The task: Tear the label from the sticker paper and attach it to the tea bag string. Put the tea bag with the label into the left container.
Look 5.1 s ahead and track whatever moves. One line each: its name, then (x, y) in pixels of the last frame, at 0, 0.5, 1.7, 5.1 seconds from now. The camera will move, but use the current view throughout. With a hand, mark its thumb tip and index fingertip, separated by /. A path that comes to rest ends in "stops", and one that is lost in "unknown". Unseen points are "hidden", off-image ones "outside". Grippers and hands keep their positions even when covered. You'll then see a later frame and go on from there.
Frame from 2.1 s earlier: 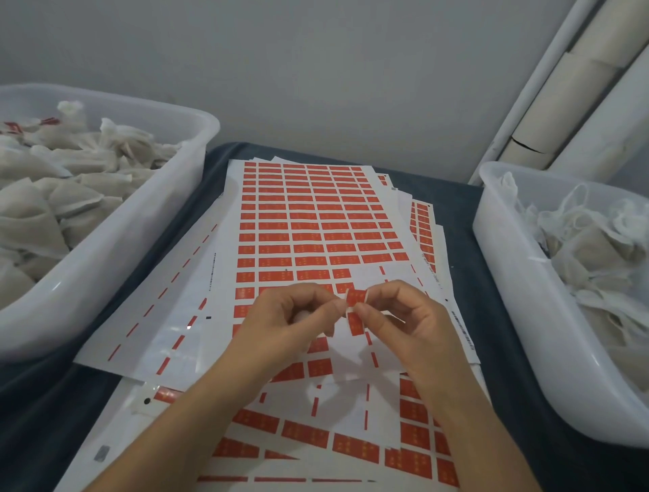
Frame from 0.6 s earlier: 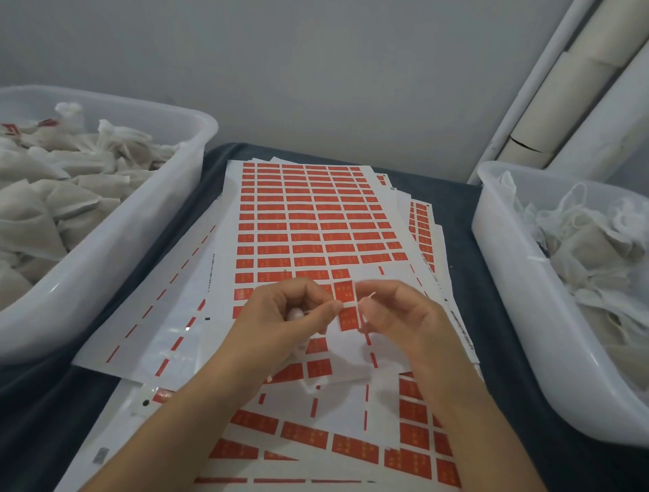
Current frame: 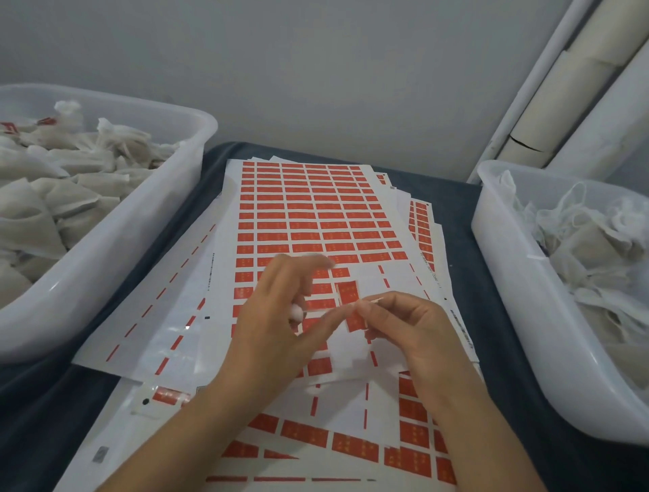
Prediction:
white drawstring tea bag: (297, 317) hidden (303, 362) hidden
red sticker label: (351, 305) (350, 307) (351, 292) hidden
left hand: (361, 303)/(350, 270) (346, 308)/(352, 281) (342, 296)/(355, 300) unknown
right hand: (366, 306)/(352, 307) (359, 310)/(357, 304) (363, 301)/(352, 289) unknown

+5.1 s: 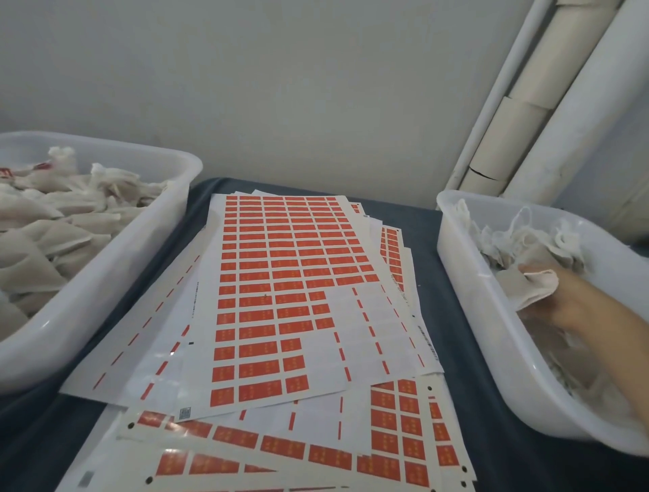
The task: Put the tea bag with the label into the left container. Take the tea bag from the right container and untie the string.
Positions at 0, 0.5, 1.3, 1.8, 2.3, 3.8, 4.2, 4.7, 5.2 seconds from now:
white drawstring tea bag: hidden hidden (293, 331) (291, 333) (294, 339) (313, 336) (316, 341) (317, 338) (308, 339)

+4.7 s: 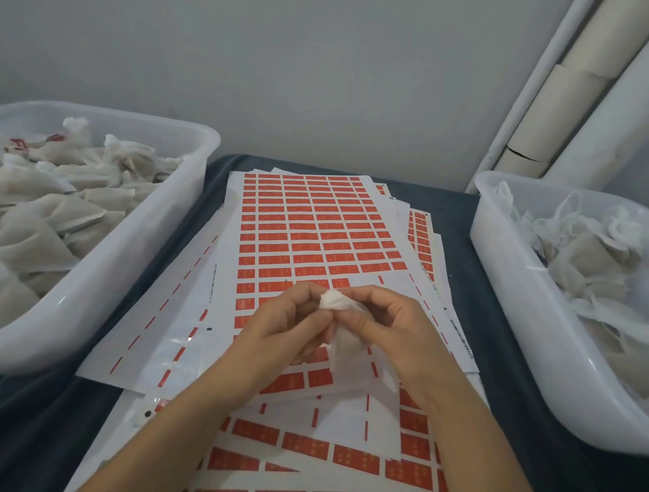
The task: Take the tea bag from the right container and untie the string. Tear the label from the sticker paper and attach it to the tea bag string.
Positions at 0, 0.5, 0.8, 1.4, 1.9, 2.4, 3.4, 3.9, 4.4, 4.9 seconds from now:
white drawstring tea bag: (345, 333) (335, 333) (349, 321) (340, 331) (312, 333) (305, 327) hidden hidden hidden hidden
sheet of red stickers: (316, 266) (316, 266) (316, 266) (316, 266) (316, 266) (316, 266) (319, 263) (315, 252) (328, 245) (325, 247)
left hand: (336, 311)/(344, 301) (332, 285)/(317, 263) (352, 310)/(338, 309) (289, 269)/(292, 287) (280, 258)/(303, 263) (334, 308)/(344, 282) (343, 320)/(346, 289) (343, 318)/(338, 279) (342, 311)/(337, 280) (345, 320)/(340, 298)
right hand: (338, 310)/(331, 289) (336, 307)/(309, 302) (343, 299)/(325, 297) (341, 302)/(334, 271) (345, 292)/(340, 279) (391, 304)/(423, 279) (364, 305)/(405, 254) (343, 319)/(361, 267) (382, 276)/(389, 257) (351, 306)/(349, 281)

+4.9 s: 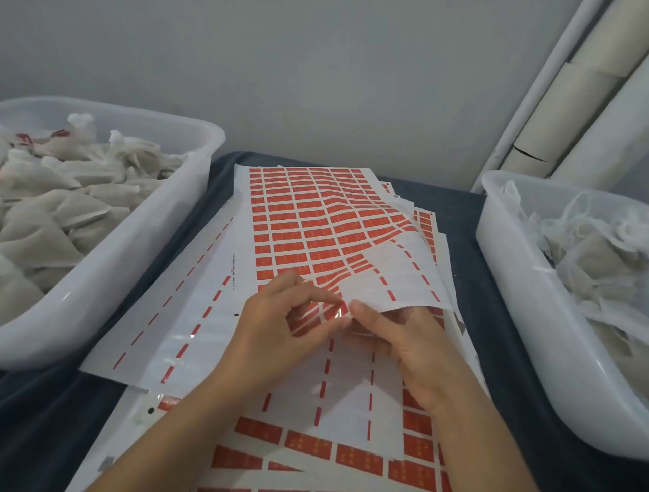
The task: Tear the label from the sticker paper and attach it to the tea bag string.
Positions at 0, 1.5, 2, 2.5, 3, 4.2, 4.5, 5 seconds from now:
white drawstring tea bag: hidden (259, 301) hidden hidden hidden (285, 347) (285, 352) (283, 357)
red sticker label: (335, 311) (280, 267) (332, 310) (365, 232) (400, 224) (343, 308) stops
left hand: (350, 319)/(345, 297) (261, 246)/(273, 247) (333, 293)/(339, 291) (356, 327)/(363, 329) (346, 309)/(338, 292) (335, 306)/(338, 309) (336, 303)/(339, 308) (336, 324)/(351, 287)
right hand: (356, 306)/(354, 280) (328, 319)/(322, 365) (341, 300)/(324, 311) (338, 294)/(369, 240) (360, 293)/(393, 237) (350, 302)/(347, 292) (347, 301)/(348, 295) (345, 307)/(343, 292)

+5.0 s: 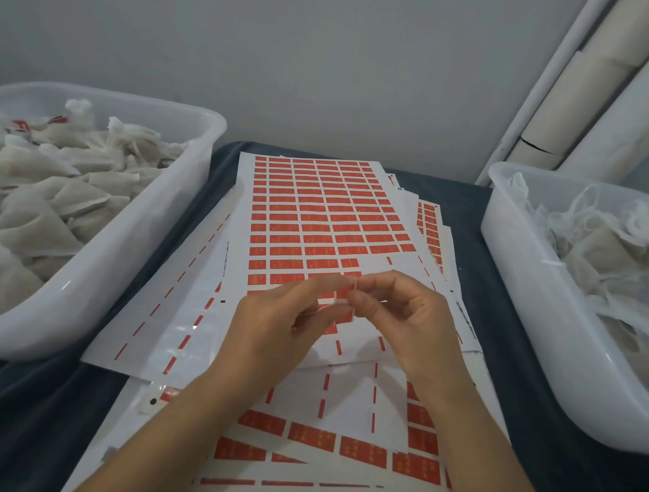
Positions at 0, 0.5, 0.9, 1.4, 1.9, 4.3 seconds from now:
white drawstring tea bag: (288, 349) (286, 355) (285, 360) (296, 369) (297, 372) hidden
red sticker label: (345, 299) (344, 299) (340, 289) (333, 282) (338, 284) hidden
left hand: (341, 317)/(357, 279) (338, 310)/(345, 291) (344, 293)/(347, 285) (324, 278)/(337, 287) (329, 285)/(342, 290) unknown
right hand: (351, 299)/(349, 284) (350, 293)/(371, 257) (381, 272)/(385, 251) (338, 298)/(346, 279) (349, 295)/(348, 285) unknown

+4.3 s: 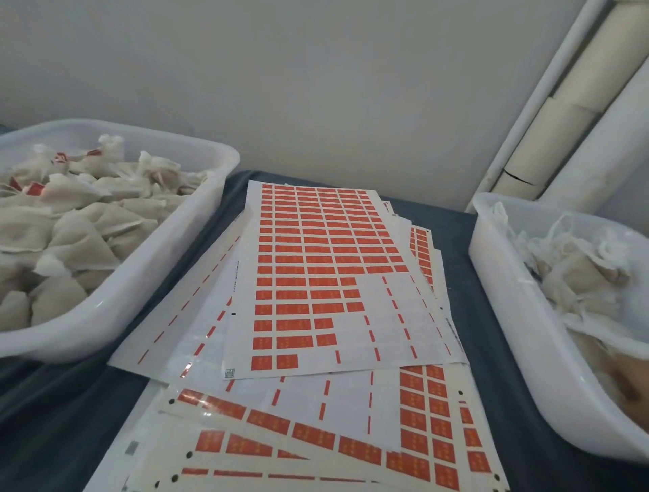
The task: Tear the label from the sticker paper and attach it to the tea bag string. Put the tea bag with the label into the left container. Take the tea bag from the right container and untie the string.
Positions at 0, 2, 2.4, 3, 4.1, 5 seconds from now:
white drawstring tea bag: hidden (590, 345) (607, 353) (458, 313) (341, 329) (338, 328)

